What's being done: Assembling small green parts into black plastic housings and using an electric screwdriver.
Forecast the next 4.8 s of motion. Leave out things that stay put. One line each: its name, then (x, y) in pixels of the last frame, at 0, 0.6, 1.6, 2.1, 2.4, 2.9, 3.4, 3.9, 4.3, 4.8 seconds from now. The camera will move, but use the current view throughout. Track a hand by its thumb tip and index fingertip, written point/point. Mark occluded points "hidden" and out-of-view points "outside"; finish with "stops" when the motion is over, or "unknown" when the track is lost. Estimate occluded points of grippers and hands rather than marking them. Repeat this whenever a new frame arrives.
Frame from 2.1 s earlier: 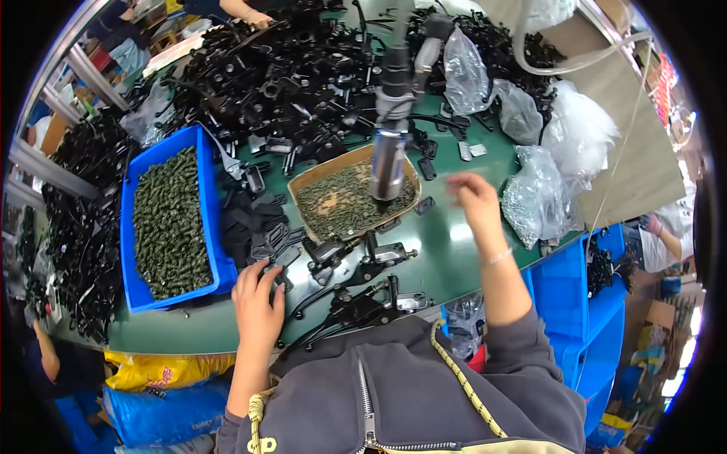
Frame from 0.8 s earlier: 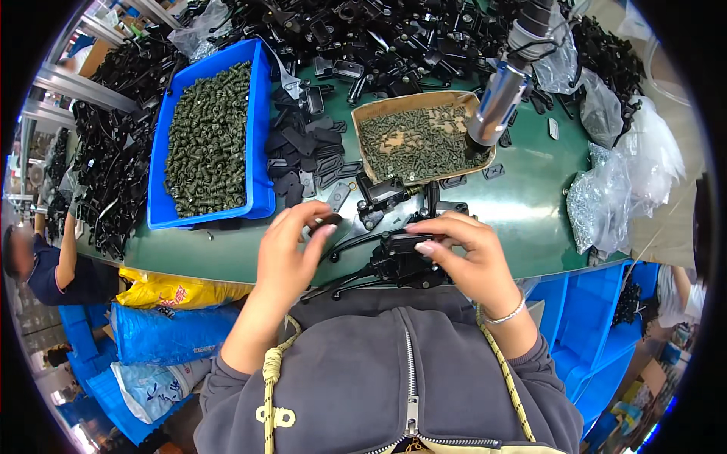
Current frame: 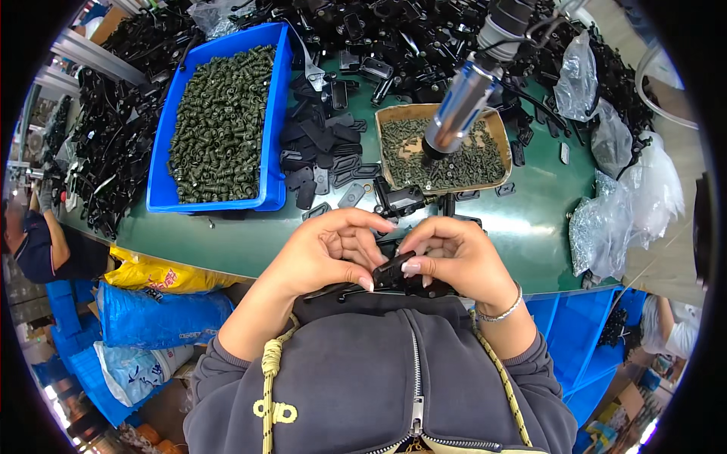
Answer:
black reservoir cover: (392, 271) (402, 196) stops
black reservoir cover: hidden hidden (506, 289) (512, 290) (456, 254) (443, 252) (443, 259) (476, 223) (464, 225) (468, 226)
black rubber gasket: (317, 212) (348, 197) (353, 202) (426, 251) (433, 251) hidden hidden hidden hidden hidden
black rubber gasket: (351, 196) (351, 196) (351, 196) (351, 196) (351, 196) (351, 196) (351, 196) (330, 209) (320, 214) (323, 211)
left hand: (372, 270)/(387, 229) (349, 208)/(339, 194) (338, 203)/(335, 179) (404, 245)/(397, 233) (411, 241)/(403, 233) (410, 251)/(412, 245) (425, 260)/(423, 245) (368, 224)/(360, 216) (309, 228)/(302, 213) (314, 223)/(303, 214)
right hand: (406, 268)/(403, 253) (419, 192)/(416, 185) (503, 297)/(514, 281) (499, 290)/(508, 275) (438, 260)/(436, 234) (435, 257)/(421, 231) (444, 261)/(437, 222) (484, 218)/(487, 206) (465, 221)/(467, 217) (530, 148)/(534, 130)

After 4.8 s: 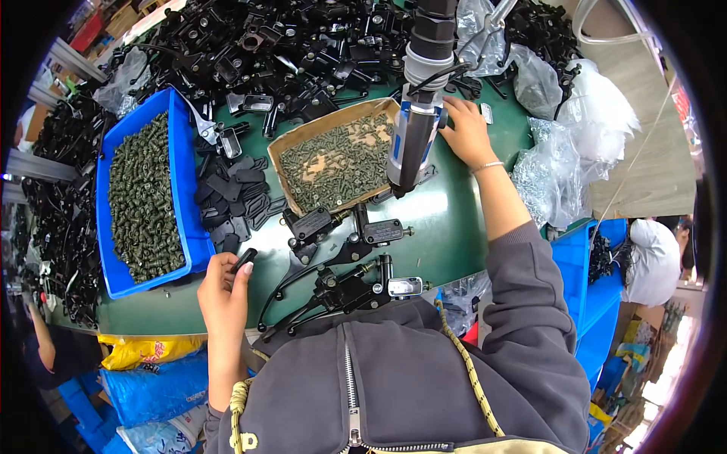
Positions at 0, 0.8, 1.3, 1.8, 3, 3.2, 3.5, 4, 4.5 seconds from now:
black reservoir cover: hidden (450, 176) (456, 274) (358, 304) (402, 290) (405, 290) (406, 297) stops
black rubber gasket: (243, 261) (264, 263) (308, 275) (339, 302) hidden hidden hidden hidden hidden
left hand: (249, 270)/(236, 266) (250, 271)/(250, 256) (291, 277)/(292, 265) (332, 297)/(335, 284) (336, 296)/(340, 290) (334, 304)/(341, 296) (336, 308)/(341, 302) (256, 269)/(246, 254) (259, 222)/(247, 206)
right hand: (441, 120)/(440, 100) (459, 189)/(453, 174) (466, 282)/(464, 271) (376, 307)/(366, 304) (406, 274)/(407, 273) (409, 280)/(408, 276) (410, 294)/(408, 285) (472, 140)/(478, 127) (489, 111)/(494, 101)

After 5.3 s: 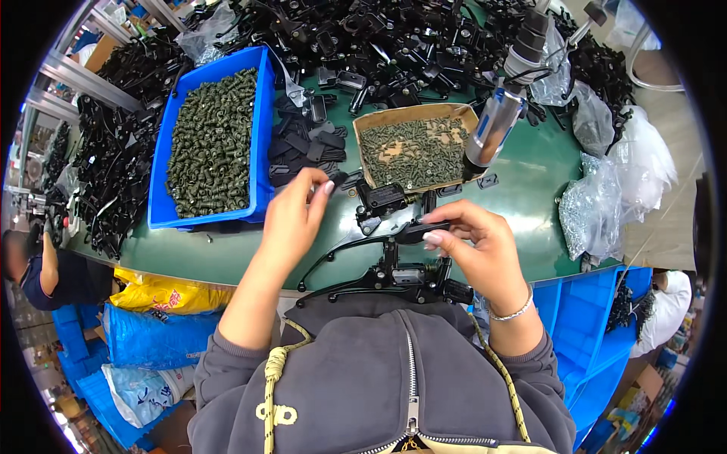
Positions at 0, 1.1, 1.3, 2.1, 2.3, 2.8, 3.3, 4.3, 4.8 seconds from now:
black reservoir cover: (425, 229) (403, 277) (402, 276) (409, 276) stops
left hand: (327, 188)/(319, 181) (391, 285)/(394, 255) (387, 288)/(394, 259) (384, 146)/(391, 134) (379, 149)/(386, 139) (381, 147)/(380, 141) (372, 202)/(367, 202) (372, 202)/(366, 203) (365, 157)/(369, 147)
right hand: (432, 239)/(426, 221) (412, 274)/(413, 261) (413, 271)/(416, 263) (426, 120)/(424, 111) (415, 148)/(416, 137) (426, 185)/(431, 177) (390, 192)/(398, 189) (387, 179)/(396, 178) (381, 160)/(383, 148)

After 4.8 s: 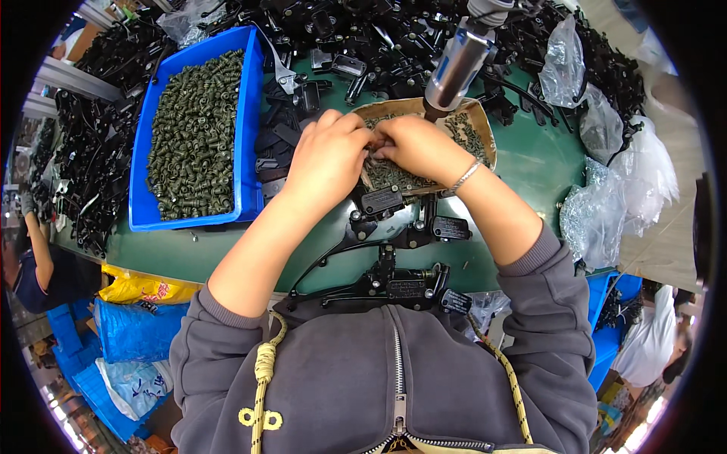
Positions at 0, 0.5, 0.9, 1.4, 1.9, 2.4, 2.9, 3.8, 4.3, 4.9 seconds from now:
left hand: (362, 153)/(368, 142) (368, 149)/(366, 147) (370, 149)/(368, 150) (377, 150)/(374, 147) (381, 156)/(383, 153) (374, 151)/(375, 148) (390, 228)/(393, 219) (422, 244)/(428, 237) (425, 231)/(424, 226) (393, 157)/(386, 147)
right hand: (379, 154)/(382, 141) (375, 202)/(378, 188) (363, 218)/(370, 202) (405, 132)/(409, 120) (420, 134)/(427, 127) (465, 223)/(471, 217) (450, 225)/(456, 219) (449, 221)/(453, 219) (423, 148)/(429, 140) (485, 160)/(479, 150)

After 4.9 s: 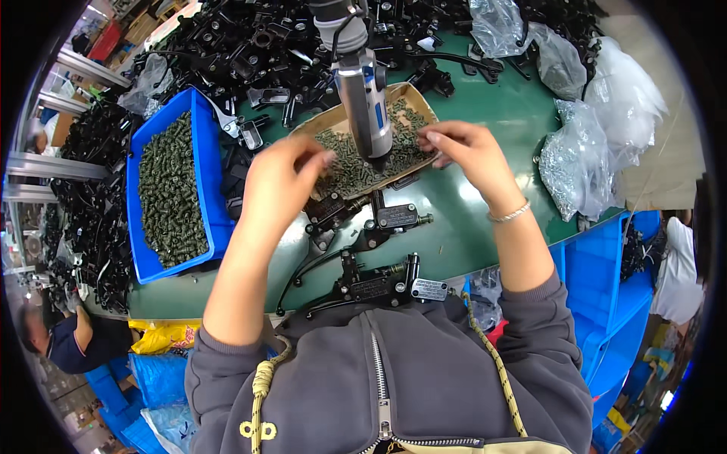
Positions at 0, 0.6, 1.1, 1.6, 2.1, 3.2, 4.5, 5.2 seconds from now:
left hand: (333, 167)/(325, 159) (337, 142)/(330, 138) (356, 300)/(350, 295) (365, 297)/(358, 295) (368, 293)/(365, 277) (344, 154)/(339, 142) (307, 147)/(303, 141) (396, 294)/(390, 263)
right hand: (428, 139)/(422, 132) (463, 241)/(453, 230) (398, 278)/(395, 274) (388, 275)/(388, 267) (387, 275)/(389, 267) (383, 142)/(383, 130) (438, 281)/(432, 276) (413, 290)/(410, 281)

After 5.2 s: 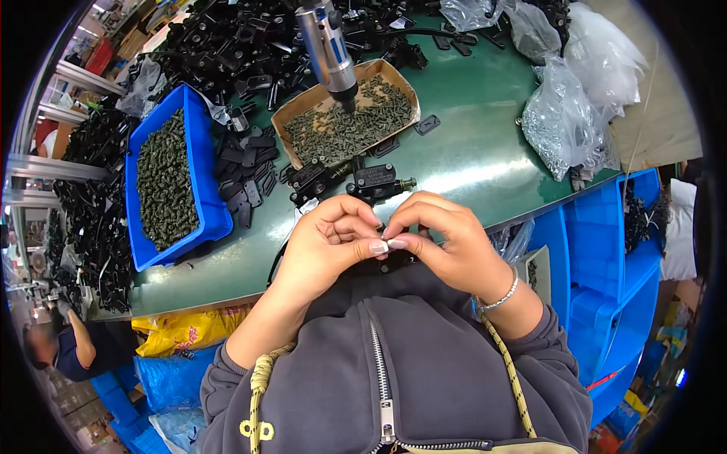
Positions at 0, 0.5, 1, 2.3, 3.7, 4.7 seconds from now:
silver electric screwdriver: (326, 49) (326, 49) (326, 49) (351, 61) (249, 109) (245, 106)
left hand: (380, 251)/(373, 220) (345, 261)/(340, 249) (356, 262)/(355, 253) (313, 197)/(308, 179) (325, 204)/(322, 192) (328, 201)/(323, 194)
right hand: (398, 245)/(393, 234) (411, 248)/(411, 241) (418, 254)/(419, 247) (348, 82)/(340, 49) (261, 97)/(276, 80) (263, 104)/(271, 83)

